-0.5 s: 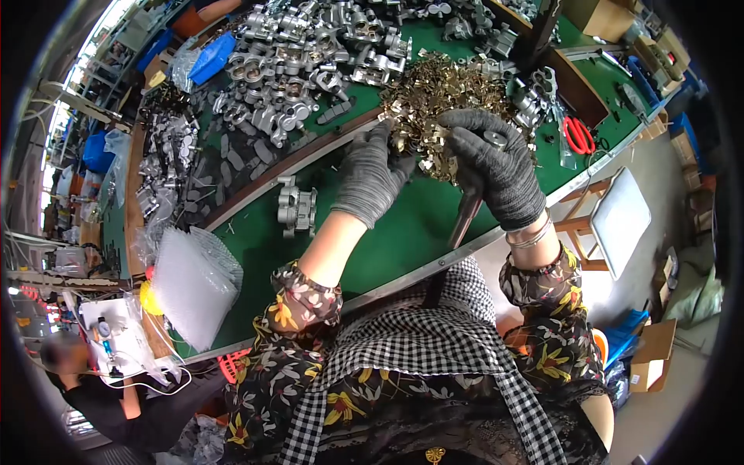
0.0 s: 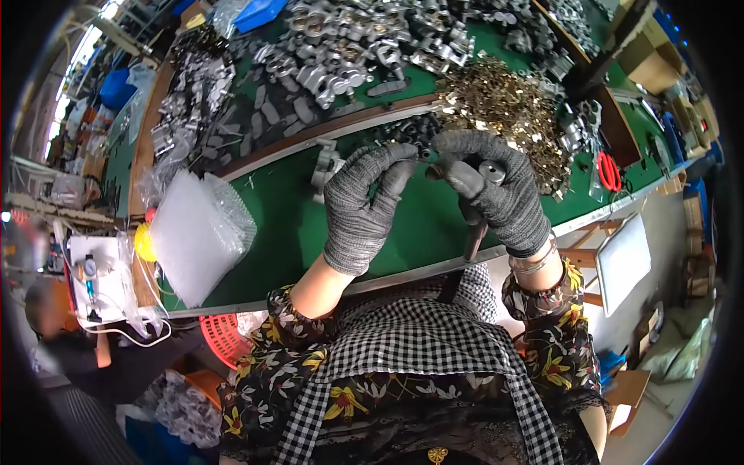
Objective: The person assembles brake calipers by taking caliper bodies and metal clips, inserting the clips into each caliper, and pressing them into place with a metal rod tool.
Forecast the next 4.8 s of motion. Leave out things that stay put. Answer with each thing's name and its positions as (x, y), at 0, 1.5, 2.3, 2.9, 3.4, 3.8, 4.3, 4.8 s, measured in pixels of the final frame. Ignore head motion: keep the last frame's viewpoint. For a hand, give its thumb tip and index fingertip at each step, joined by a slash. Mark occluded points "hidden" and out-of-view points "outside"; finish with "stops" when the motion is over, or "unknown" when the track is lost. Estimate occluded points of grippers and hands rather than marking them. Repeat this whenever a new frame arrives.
silver brake caliper body: (328, 170) (335, 189) (313, 313) (310, 314) (312, 312) (310, 300) (309, 301) (315, 305)
metal rod tool: (479, 226) (450, 254) (300, 280) (295, 285) (289, 290) (282, 296) (266, 309) (270, 319)
brass-colored metal clip: (432, 167) (379, 241) (311, 312) (313, 312) (312, 309) (308, 297) (307, 298) hidden
left hand: (408, 168)/(409, 150) (332, 167)/(338, 174) (283, 305)/(304, 295) (281, 302)/(302, 293) (277, 295)/(301, 288) (274, 296)/(300, 288) (279, 299)/(299, 291) (291, 300)/(303, 298)
right hand: (450, 174)/(445, 149) (394, 224)/(400, 217) (296, 298)/(297, 288) (304, 293)/(302, 287) (305, 294)/(299, 284) (247, 268)/(250, 256) (245, 259)/(255, 273) (241, 321)/(222, 314)

